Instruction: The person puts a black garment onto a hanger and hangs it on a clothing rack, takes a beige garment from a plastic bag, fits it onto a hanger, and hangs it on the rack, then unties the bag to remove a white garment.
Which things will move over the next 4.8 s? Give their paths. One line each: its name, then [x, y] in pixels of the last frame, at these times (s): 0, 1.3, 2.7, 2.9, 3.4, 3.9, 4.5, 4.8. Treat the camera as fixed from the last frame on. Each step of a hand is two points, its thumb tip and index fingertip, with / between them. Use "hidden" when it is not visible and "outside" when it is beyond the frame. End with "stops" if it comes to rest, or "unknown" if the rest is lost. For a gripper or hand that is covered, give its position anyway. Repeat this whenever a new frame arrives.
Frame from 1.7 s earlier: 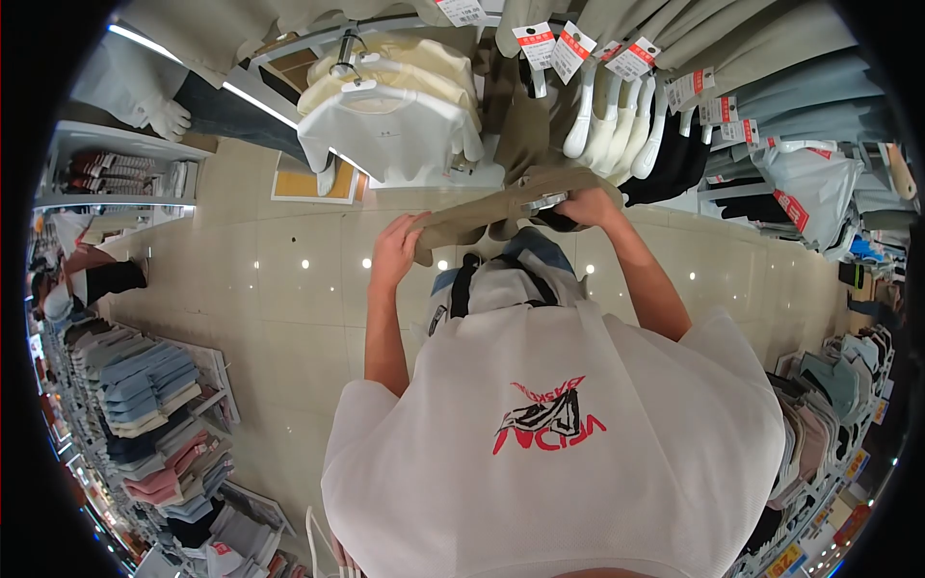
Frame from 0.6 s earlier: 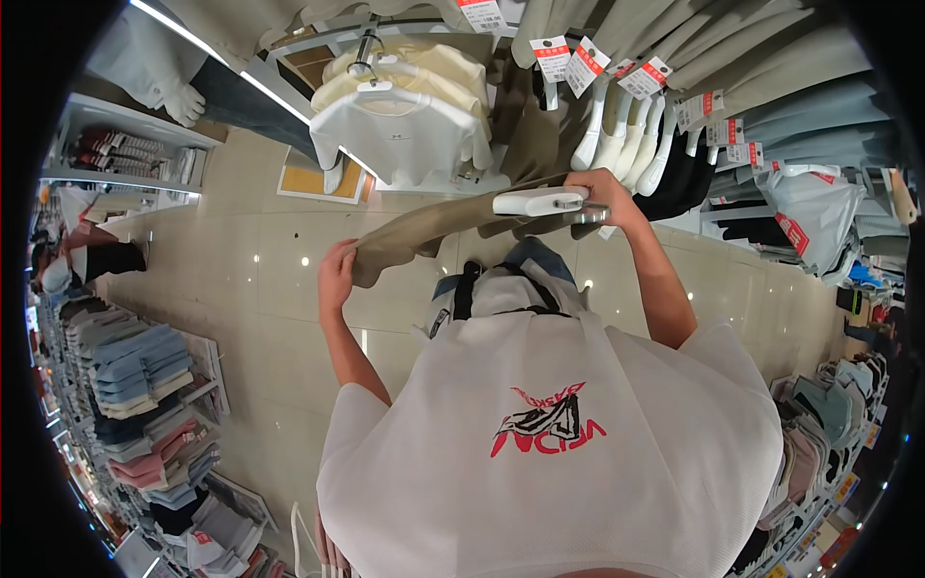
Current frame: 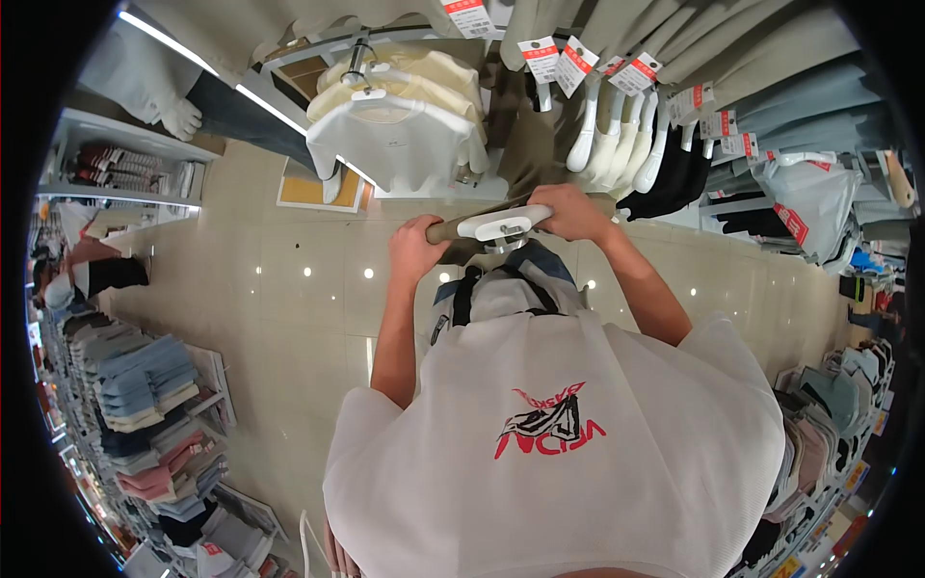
brown T-shirt with small chest logo: [457, 238] [494, 236] [486, 117] [491, 121] [490, 128] [491, 130] [473, 144] [473, 146]
white plastic hanger: [502, 223] [524, 219] [522, 77] [521, 73] [516, 76] [514, 76] [508, 85] [505, 89]
brown T-shirt with large lettering: [532, 144] [532, 144] [532, 144] [532, 144] [532, 144] [532, 144] [518, 154] [529, 164]
left hand: [445, 240]/[436, 220] [464, 222]/[452, 199] [531, 180]/[510, 152] [527, 175]/[508, 157] [520, 189]/[509, 180] [500, 194]/[495, 193] [458, 186]/[454, 186] [457, 185]/[453, 184]
right hand: [538, 222]/[533, 210] [566, 275]/[572, 258] [509, 127]/[519, 124] [508, 120]/[517, 116] [502, 129]/[514, 124] [525, 164]/[538, 160] [539, 130]/[543, 120] [550, 134]/[550, 123]

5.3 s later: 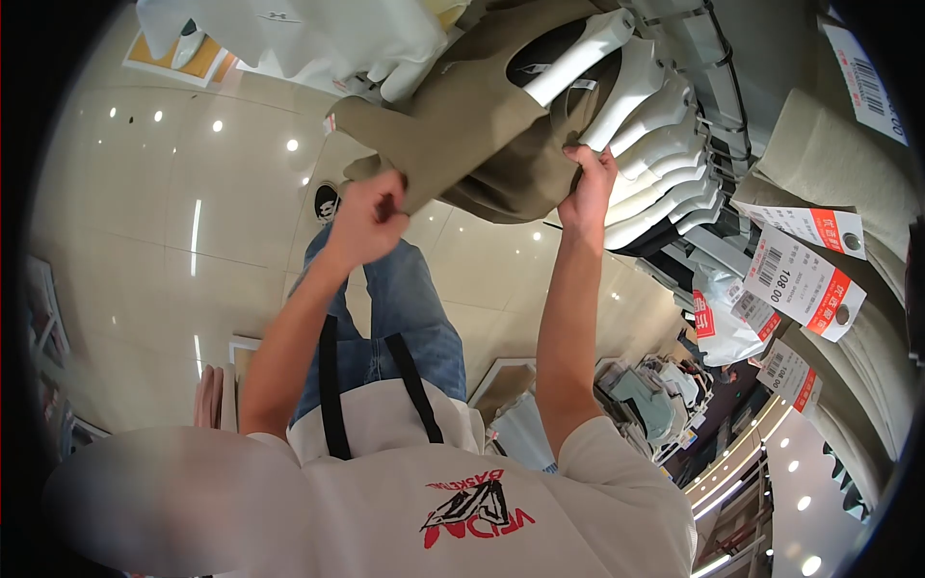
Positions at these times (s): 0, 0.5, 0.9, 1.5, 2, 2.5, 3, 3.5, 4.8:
brown T-shirt with small chest logo: [455, 123] [470, 105] [474, 88] [436, 140] stops
brown T-shirt with large lettering: [520, 181] [533, 173] [519, 154] stops
left hand: [397, 213]/[391, 206] [467, 199]/[461, 191] [421, 213]/[414, 208] [281, 289]/[268, 289] [570, 286]/[565, 278] [531, 277]/[533, 266] [634, 283]/[632, 277] [582, 291]/[576, 293] [748, 383]/[745, 389]
right hand: [571, 147]/[578, 128] [552, 131]/[556, 115] [482, 194]/[492, 183] [503, 298]/[500, 295] [551, 338]/[545, 336] [486, 374]/[483, 368] [601, 337]/[597, 332] [631, 308]/[628, 301] [637, 315]/[633, 313]

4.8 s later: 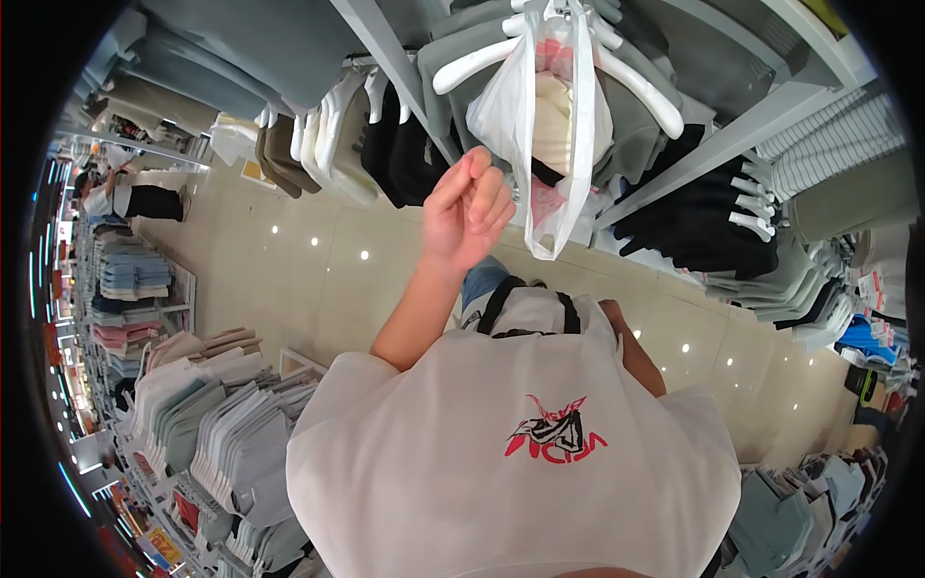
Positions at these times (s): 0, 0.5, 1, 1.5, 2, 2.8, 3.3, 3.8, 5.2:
left hand: [463, 155]/[470, 177] [493, 180]/[499, 205] [536, 210]/[537, 229] [575, 233]/[573, 243] [567, 238]/[565, 245] [567, 242]/[561, 244] [569, 240]/[565, 241] [570, 241]/[566, 244] [571, 256]/[570, 257]
right hand: [592, 305]/[594, 308] [594, 307]/[595, 309] [597, 294]/[600, 294] [596, 240]/[601, 233] [584, 246]/[589, 239] [582, 248]/[590, 245] [586, 245]/[595, 243] [592, 247]/[600, 244] [588, 259]/[598, 255]

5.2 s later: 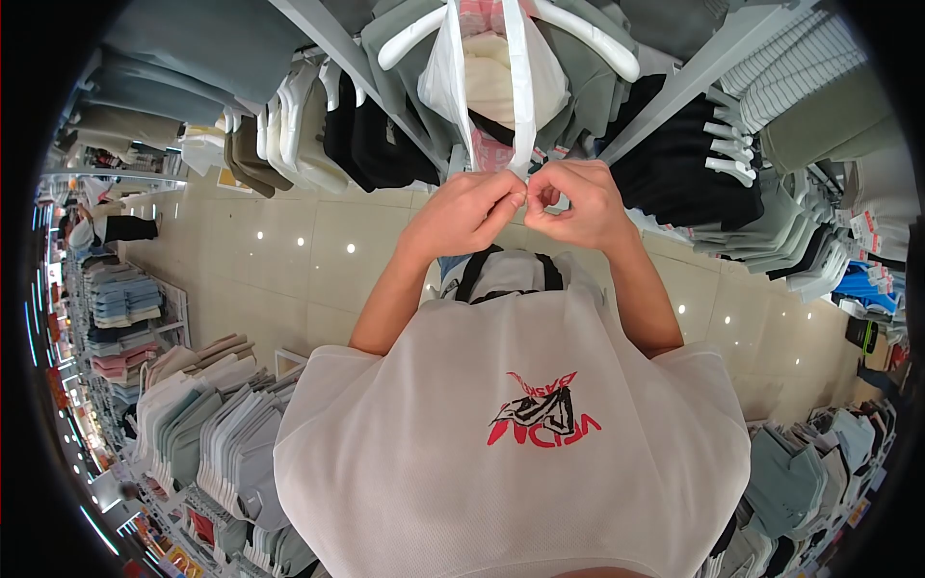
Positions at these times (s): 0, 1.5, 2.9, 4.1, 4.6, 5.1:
white plastic bag with red print: [491, 81] [480, 79] stops
left hand: [515, 198]/[515, 199] [502, 202]/[498, 201] [491, 184]/[491, 195] [490, 189]/[484, 191] [491, 187]/[489, 192] [490, 188]/[495, 197]
right hand: [534, 199]/[542, 192] [520, 201]/[528, 197] [513, 189]/[517, 184] stops

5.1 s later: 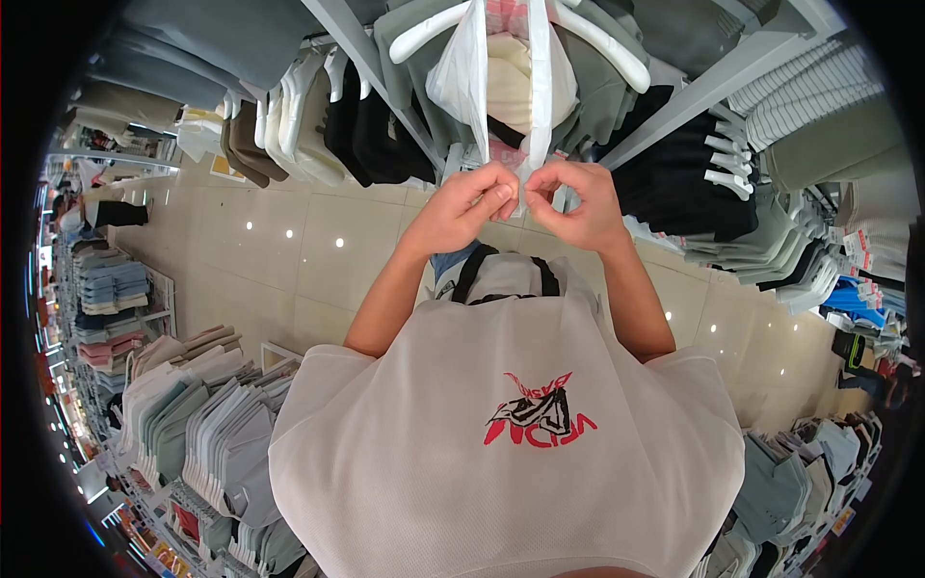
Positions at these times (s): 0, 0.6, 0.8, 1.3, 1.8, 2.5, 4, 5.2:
cream white garment: [509, 81] [509, 81] [509, 81] [509, 81] [509, 81] [509, 81] [501, 63] [513, 16]
left hand: [507, 190]/[511, 199] [512, 196]/[518, 198] [506, 201]/[515, 198] [502, 207]/[516, 202] [502, 207]/[511, 202] [499, 211]/[513, 204] [505, 94]/[504, 73] [415, 3]/outside
right hand: [530, 196]/[537, 191] [529, 201]/[536, 196] [532, 203]/[538, 198] [534, 208]/[539, 202] [534, 208]/[535, 202] [529, 210]/[536, 208] [574, 192]/[568, 196] [555, 215]/[557, 225]

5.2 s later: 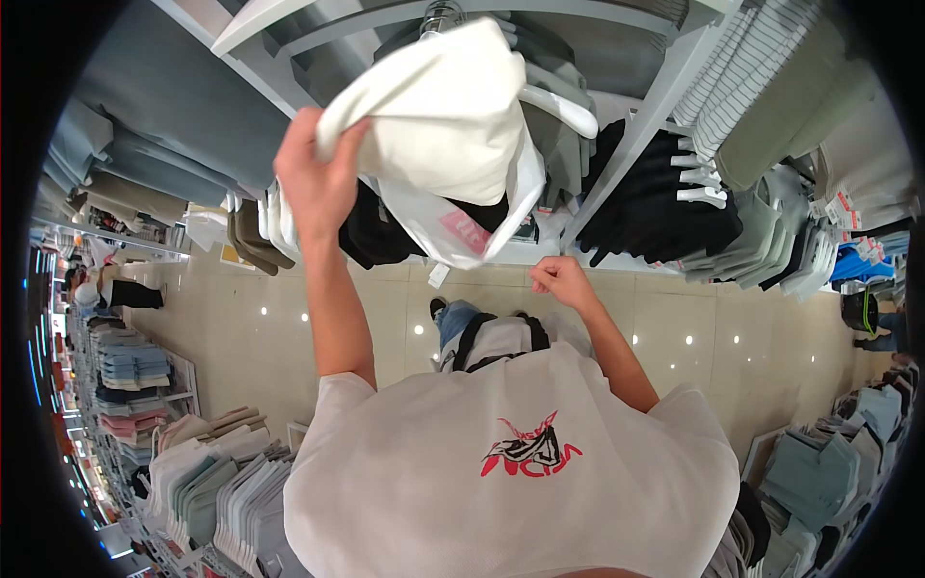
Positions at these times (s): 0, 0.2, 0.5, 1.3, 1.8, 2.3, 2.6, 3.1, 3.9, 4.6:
cream white garment: [434, 116] [343, 126] [217, 274] [303, 340] [283, 318] [237, 346] [217, 340] [196, 307] [163, 287] [163, 287]
left hand: [356, 123]/[340, 119] [234, 180]/[223, 168] [216, 262]/[212, 240] [304, 298]/[307, 289] [278, 324]/[284, 318] [254, 382]/[259, 376] [241, 383]/[246, 378] [189, 319]/[190, 315] [180, 279]/[182, 270] [162, 283]/[167, 272]
right hand: [531, 272]/[536, 281] [523, 283]/[525, 285] [509, 306]/[515, 310] [432, 333]/[435, 326] [321, 303]/[312, 284] [227, 266]/[232, 275] [200, 267]/[203, 279] [212, 255]/[216, 261] [169, 292]/[168, 284] [167, 249]/[170, 243]

